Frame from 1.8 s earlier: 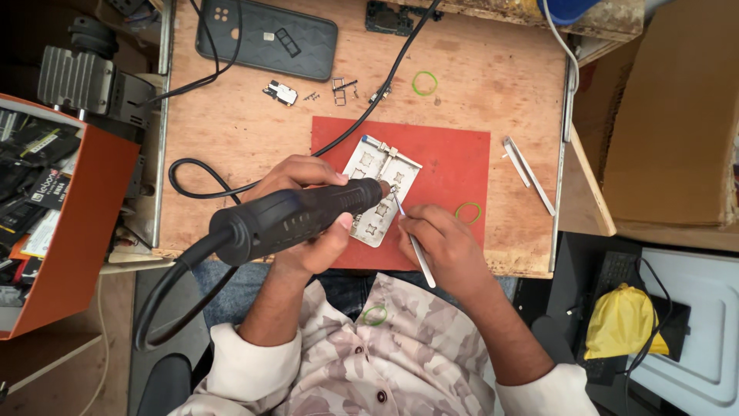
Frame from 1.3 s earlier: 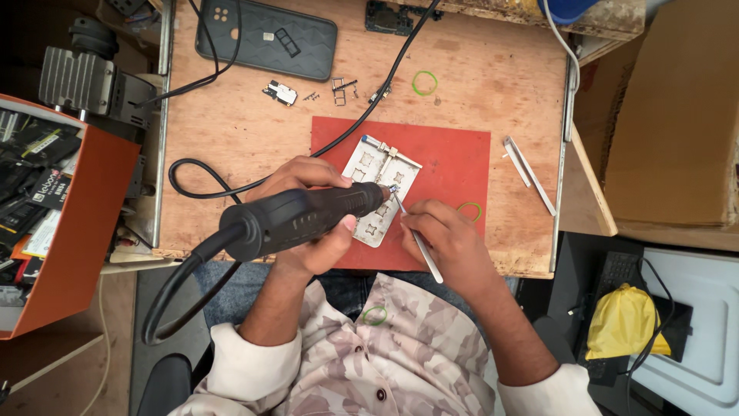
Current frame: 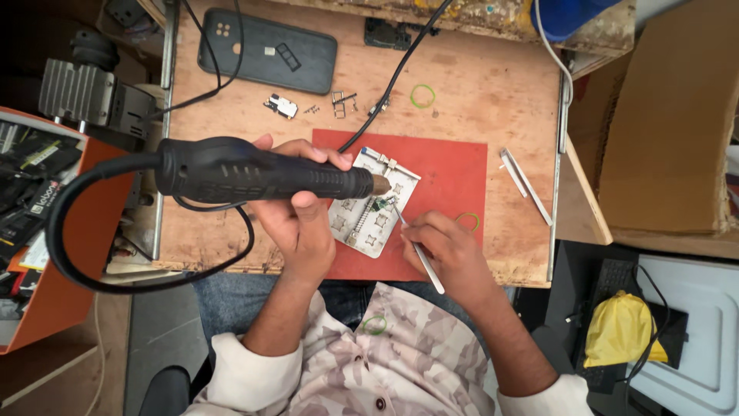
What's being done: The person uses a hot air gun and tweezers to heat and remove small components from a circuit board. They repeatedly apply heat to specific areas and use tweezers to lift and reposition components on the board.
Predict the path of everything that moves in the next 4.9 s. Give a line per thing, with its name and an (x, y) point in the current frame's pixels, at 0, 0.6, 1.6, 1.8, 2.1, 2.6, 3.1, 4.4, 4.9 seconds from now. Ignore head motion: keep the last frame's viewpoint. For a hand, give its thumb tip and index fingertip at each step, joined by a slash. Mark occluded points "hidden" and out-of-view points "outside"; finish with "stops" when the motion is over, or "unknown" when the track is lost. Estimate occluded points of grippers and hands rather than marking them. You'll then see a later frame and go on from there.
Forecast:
black hot air gun: (268, 176) (295, 183) (301, 187) (301, 186) (302, 189) (293, 188) (293, 187) (305, 190) (315, 187)
left hand: (310, 199)/(271, 144) (326, 211)/(306, 153) (335, 214)/(313, 152) (335, 215)/(314, 152) (335, 218)/(313, 157) (328, 216)/(306, 157) (328, 216)/(309, 157) (339, 219)/(313, 160) (350, 216)/(322, 152)

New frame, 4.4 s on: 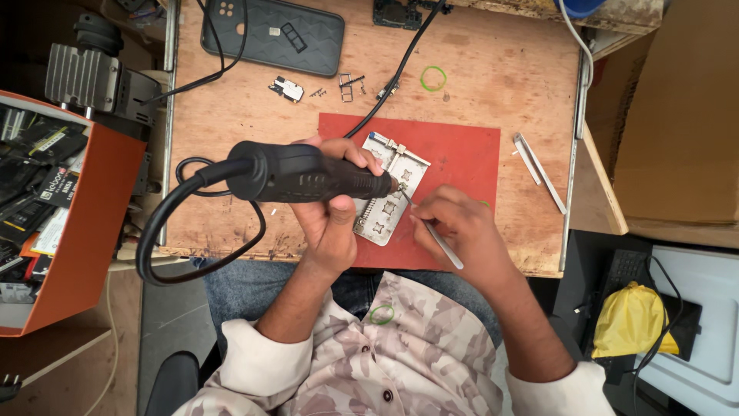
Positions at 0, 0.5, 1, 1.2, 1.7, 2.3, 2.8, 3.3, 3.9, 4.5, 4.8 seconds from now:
black hot air gun: (309, 177) (320, 174) (327, 169) (322, 169) (323, 172) (379, 104) (391, 110) (369, 118) (295, 130) (211, 133) (206, 136)
silver tweezers: (432, 229) (421, 239) (429, 233) (435, 226) (419, 240) (426, 237) (431, 240) (439, 228) (447, 225) (439, 228) (439, 219)
left hand: (346, 207)/(319, 145) (357, 203)/(327, 137) (365, 201)/(333, 126) (360, 201)/(328, 129) (362, 204)/(329, 129) (410, 168)/(393, 94) (410, 175)/(400, 93) (396, 179)/(389, 103) (335, 164)/(293, 86) (238, 149)/(178, 102) (237, 151)/(173, 105)
right hand: (414, 221)/(418, 214) (408, 230)/(410, 222) (413, 222)/(416, 217) (416, 215)/(421, 214) (407, 231)/(410, 222) (411, 228)/(413, 219) (416, 225)/(421, 215) (420, 217)/(420, 205) (428, 217)/(424, 208) (422, 217)/(420, 205) (422, 210)/(419, 197)

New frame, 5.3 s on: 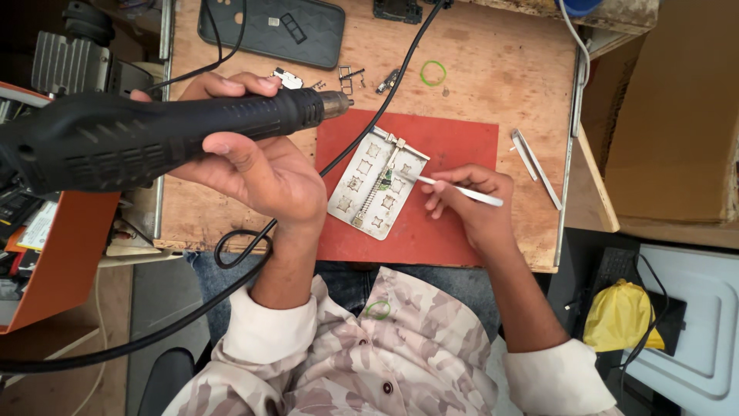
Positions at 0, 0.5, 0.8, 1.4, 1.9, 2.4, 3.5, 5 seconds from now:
black hot air gun: (173, 132) (215, 133) (323, 176) (290, 139) (278, 131) (286, 137) stops
silver tweezers: (453, 188) (447, 205) (447, 212) (456, 209) (447, 204) (440, 218) (435, 224) (437, 226)
left hand: (214, 141)/(134, 107) (267, 111)/(183, 111) (365, 156)/(332, 153) (322, 156)/(336, 131) (347, 183)/(358, 174) (389, 194)/(379, 191) (385, 195)/(379, 189) (383, 195)/(381, 138)
right hand: (437, 184)/(434, 177) (434, 195)/(429, 192) (437, 209)/(435, 199) (443, 204)/(440, 194) (438, 202)/(436, 195) (430, 211)/(430, 204) (428, 219)/(429, 213) (428, 219)/(427, 210)

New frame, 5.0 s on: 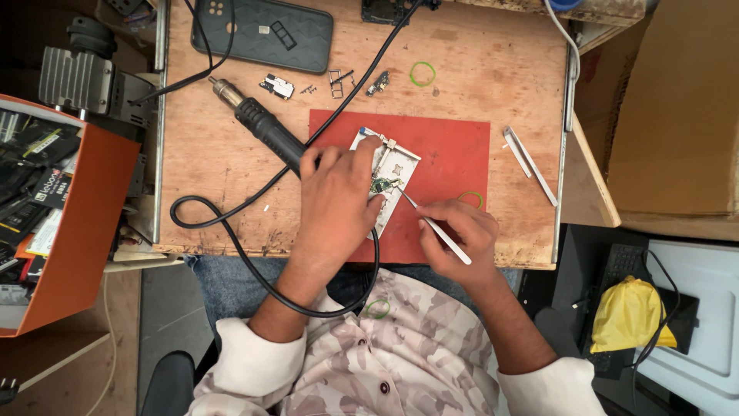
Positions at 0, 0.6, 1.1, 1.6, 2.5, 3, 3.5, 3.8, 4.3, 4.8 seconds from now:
silver tweezers: (434, 226) (436, 222) (434, 219) (426, 221) (434, 211) (435, 212) (438, 212) (448, 190) stops
left hand: (379, 196)/(375, 140) (379, 190)/(366, 123) (375, 192)/(362, 119) (377, 193)/(366, 118) (383, 189)/(366, 122) (382, 191)/(365, 121) (381, 191)/(366, 119) (380, 191)/(365, 121) (385, 185)/(375, 165) (384, 185)/(373, 174)
right hand: (426, 220)/(424, 211) (428, 217)/(425, 206) (427, 215)/(425, 205) (421, 216)/(418, 205) (424, 208)/(422, 193) (427, 210)/(423, 196) (426, 207)/(423, 194) (432, 188)/(426, 180) (439, 177)/(430, 176) (450, 186)/(445, 179)

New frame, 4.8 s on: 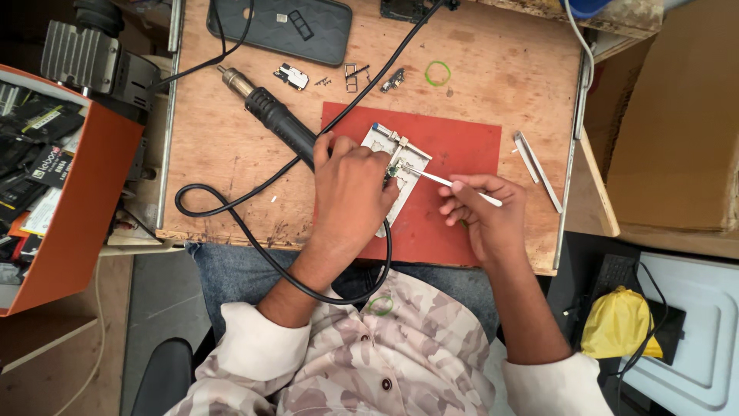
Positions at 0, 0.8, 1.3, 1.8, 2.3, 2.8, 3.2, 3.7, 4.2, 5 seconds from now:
black hot air gun: (292, 131) (292, 131) (292, 131) (292, 131) (292, 131) (292, 131) (298, 137) (278, 144) (204, 108) (315, 131)
silver tweezers: (453, 185) (438, 169) (439, 183) (419, 191) stops
left hand: (394, 182)/(384, 169) (392, 180)/(385, 172) (391, 183)/(383, 155) (389, 186)/(388, 155) (385, 185)/(387, 161) (385, 186)/(387, 161) (339, 201)/(367, 178) (302, 207)/(308, 161) (172, 203)/(268, 85) (360, 183)/(303, 66)
right hand: (458, 186)/(453, 179) (444, 172)/(447, 168) (446, 186)/(449, 183) (434, 209)/(434, 192) (433, 208)/(430, 191) (440, 200)/(436, 196) (440, 206)/(434, 197) stops

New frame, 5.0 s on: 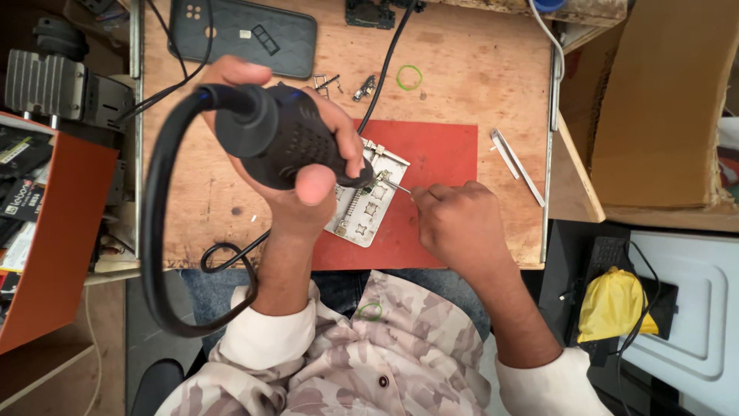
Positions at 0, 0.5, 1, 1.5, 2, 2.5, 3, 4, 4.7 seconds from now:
black hot air gun: (289, 139) (302, 145) (305, 144) (306, 146) (308, 145) (314, 147) (315, 145) (309, 145) (318, 142)
left hand: (323, 190)/(262, 77) (340, 194)/(278, 94) (343, 195)/(282, 97) (340, 195)/(283, 100) (342, 194)/(284, 98) (346, 200)/(295, 99) (343, 198)/(296, 98) (338, 198)/(289, 98) (347, 199)/(289, 97)
right hand: (424, 205)/(419, 197) (425, 199)/(427, 201) (427, 200)/(425, 198) (422, 211)/(422, 203) (424, 213)/(423, 211) (422, 208)/(425, 210) (423, 207)/(427, 210) (423, 198)/(425, 199) (421, 198)/(424, 200)

